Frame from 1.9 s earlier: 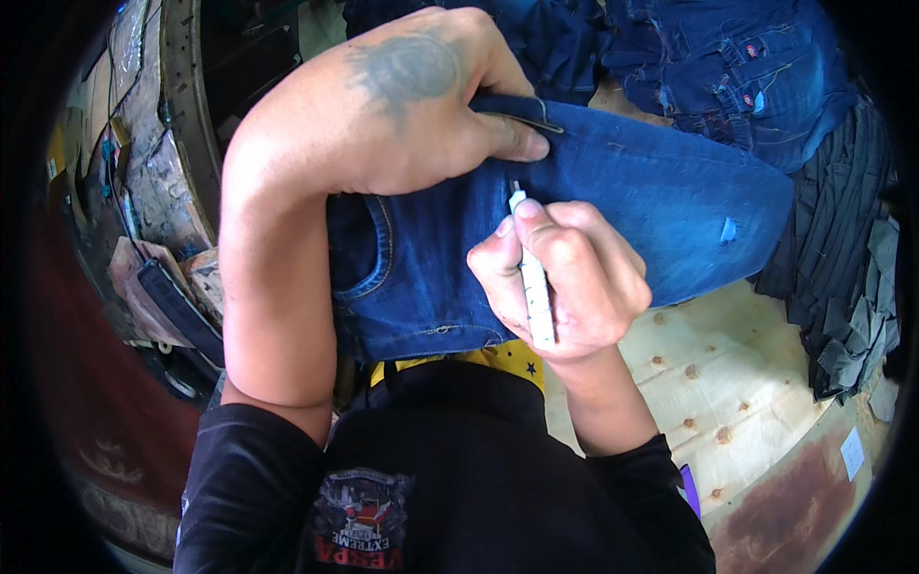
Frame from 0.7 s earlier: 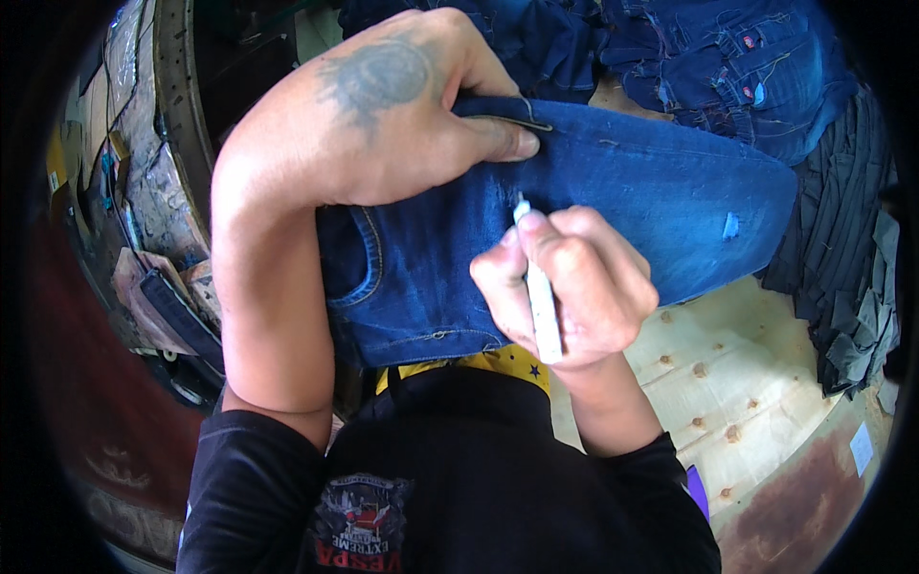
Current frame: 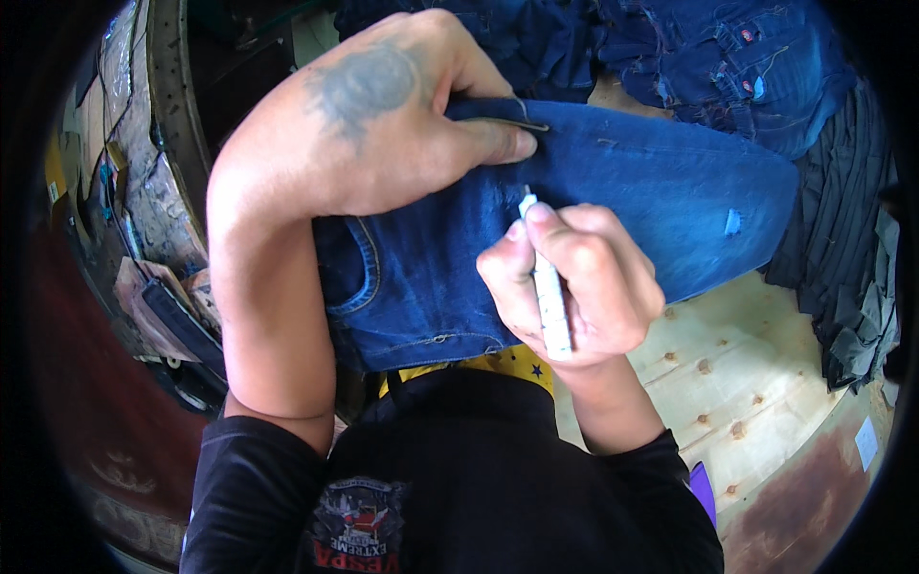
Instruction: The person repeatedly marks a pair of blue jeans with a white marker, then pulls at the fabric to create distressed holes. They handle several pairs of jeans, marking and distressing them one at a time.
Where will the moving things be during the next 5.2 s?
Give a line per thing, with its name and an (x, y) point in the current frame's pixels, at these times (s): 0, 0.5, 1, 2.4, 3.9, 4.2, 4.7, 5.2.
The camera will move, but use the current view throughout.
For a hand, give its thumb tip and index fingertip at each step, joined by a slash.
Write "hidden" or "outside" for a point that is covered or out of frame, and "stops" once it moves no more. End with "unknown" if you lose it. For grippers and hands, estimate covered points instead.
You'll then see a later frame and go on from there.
blue jeans: (589, 189) (592, 200) (597, 183) (597, 192) (614, 194) (614, 194) (621, 194) (622, 188)
white pen-shaped blade tool: (547, 280) (580, 311) (553, 279) (554, 284) (561, 294) (561, 296) (565, 289) (576, 275)
left hand: (509, 156)/(483, 137) (526, 156)/(513, 111) (511, 104)/(498, 64) (517, 101)/(497, 74) (513, 107)/(496, 94) (514, 102)/(496, 90) (506, 100)/(494, 88) (514, 106)/(499, 90)
right hand: (525, 224)/(533, 219) (543, 253)/(569, 251) (532, 223)/(539, 215) (535, 232)/(538, 221) (548, 236)/(556, 238) (540, 234)/(553, 233) (544, 232)/(561, 240) (557, 227)/(570, 232)

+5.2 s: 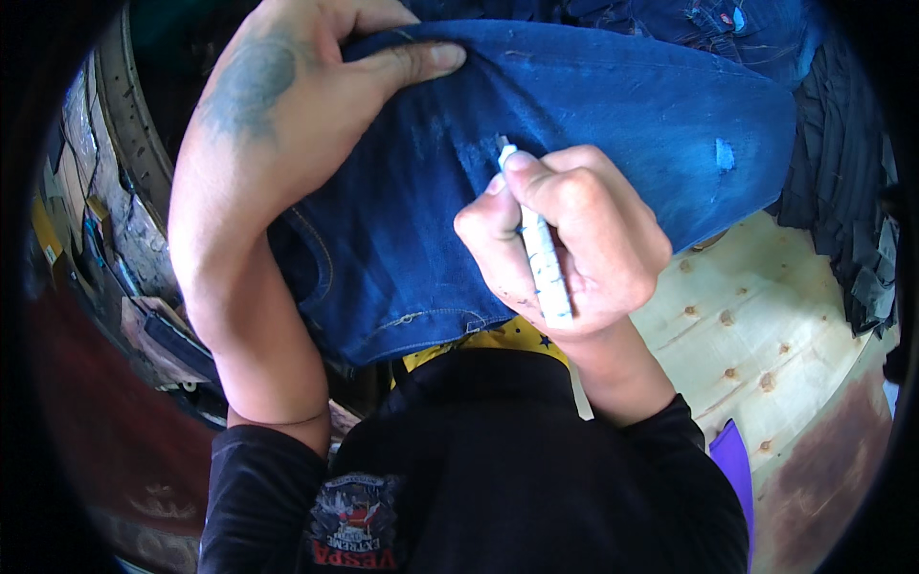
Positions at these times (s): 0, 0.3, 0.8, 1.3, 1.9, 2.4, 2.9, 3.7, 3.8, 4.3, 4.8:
blue jeans: (577, 129) (578, 133) (619, 202) (567, 133) (569, 161) (583, 182) (590, 205) (604, 206) (598, 204) (594, 209) (573, 208)
white pen-shaped blade tool: (538, 237) (543, 245) (626, 228) (610, 220) (639, 182) (652, 229) (643, 392) (646, 345) (613, 355) (620, 362) (647, 409)
left hand: (439, 67)/(426, 55) (441, 66)/(427, 57) (320, 181)/(190, 161) (333, 259)/(275, 236) (446, 208)/(452, 166) (453, 290)/(470, 210) (454, 357)/(473, 270) (455, 369)/(468, 265) (456, 368)/(467, 264) (445, 364)/(458, 263) (418, 340)/(414, 248)
right hand: (511, 186)/(520, 188) (507, 190)/(524, 198) (589, 205)/(599, 192) (590, 217)/(592, 211) (659, 163)/(634, 172) (649, 235)/(633, 204) (591, 405)/(605, 381) (616, 360)/(618, 325) (602, 360)/(606, 323) (595, 372)/(609, 341) (603, 419)/(618, 397)

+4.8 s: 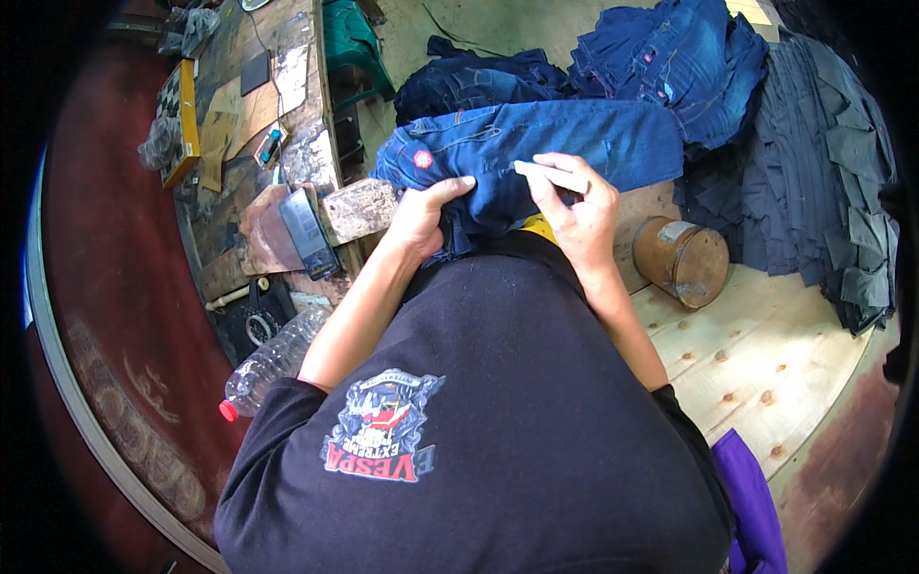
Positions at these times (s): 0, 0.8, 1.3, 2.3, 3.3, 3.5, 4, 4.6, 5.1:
blue jeans: (528, 148) (530, 149) (525, 149) (506, 178) (586, 44) (519, 45) (465, 85) stops
white pen-shaped blade tool: (550, 175) (542, 177) (528, 181) (692, 113) (762, 62) (715, 48) (724, 86) (799, 105) (799, 116)
left hand: (471, 182)/(474, 161) (468, 199)/(476, 174) (463, 198)/(469, 172) (405, 152)/(393, 166) (554, 23)/(541, 6) (449, 30)/(426, 23) (444, 141)/(413, 127) (794, 113)/(789, 87) (800, 125)/(797, 98)
right hand: (532, 174)/(535, 165) (527, 173)/(529, 166) (525, 179)/(523, 172) (677, 106)/(681, 114) (751, 51)/(756, 55) (713, 41)/(710, 43) (717, 68)/(703, 63) (817, 120)/(788, 93) (817, 135)/(793, 101)

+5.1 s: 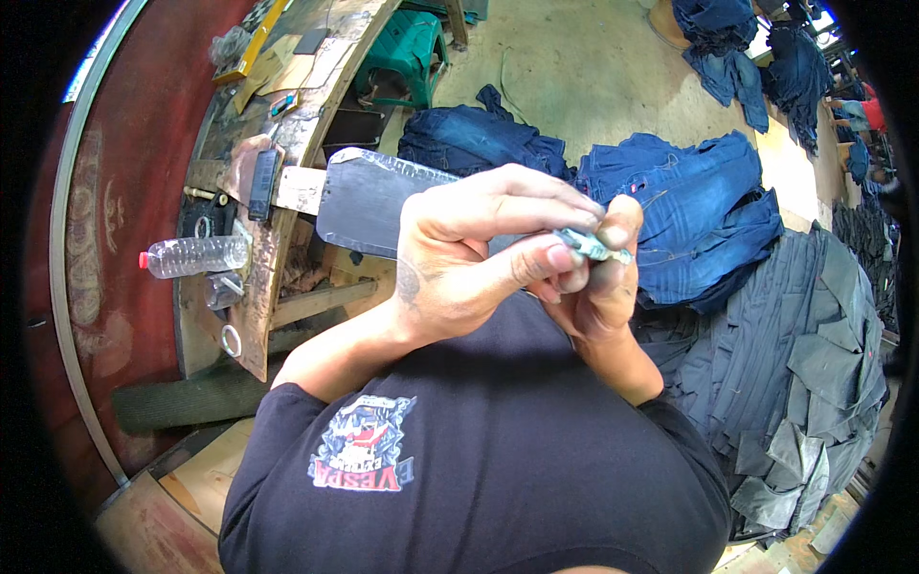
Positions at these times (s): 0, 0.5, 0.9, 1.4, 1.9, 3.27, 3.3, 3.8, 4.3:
white pen-shaped blade tool: (592, 247) (563, 221) (578, 217) (604, 232) (573, 254) (531, 215) (532, 205) (630, 224) (629, 250)
left hand: (570, 254)/(587, 220) (542, 240)/(563, 192) (555, 230)/(580, 191) (589, 247)/(597, 205) (590, 259)/(566, 227) (510, 182)/(509, 139) (507, 175)/(509, 132) (477, 199)/(481, 200) (573, 257)/(573, 265)
right hand: (627, 283)/(610, 232) (594, 264)/(588, 212) (604, 267)/(598, 217) (630, 251)/(603, 211) (592, 264)/(543, 250) (501, 274)/(529, 196) (505, 268)/(543, 190) (618, 225)/(622, 232) (630, 263)/(636, 256)

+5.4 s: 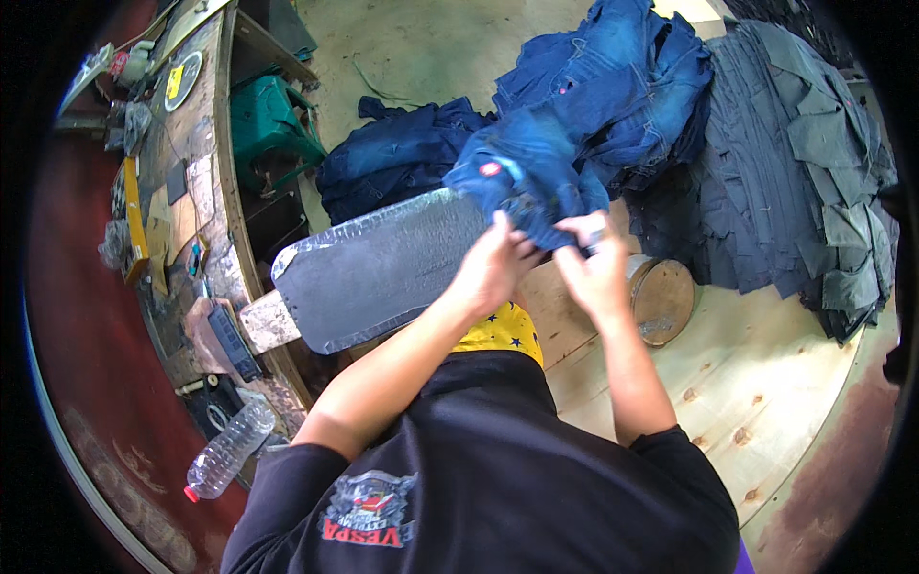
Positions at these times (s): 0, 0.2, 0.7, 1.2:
white pen-shaped blade tool: (592, 237) (620, 160) (611, 166) (490, 122)
blue jeans: (553, 151) (576, 165) (548, 163) (540, 194)
left hand: (500, 210)/(526, 205) (599, 253)/(579, 210) (607, 254)/(591, 195) (528, 214)/(525, 225)
right hand: (563, 239)/(568, 230) (582, 186)/(592, 180) (589, 188)/(602, 178) (493, 148)/(492, 119)

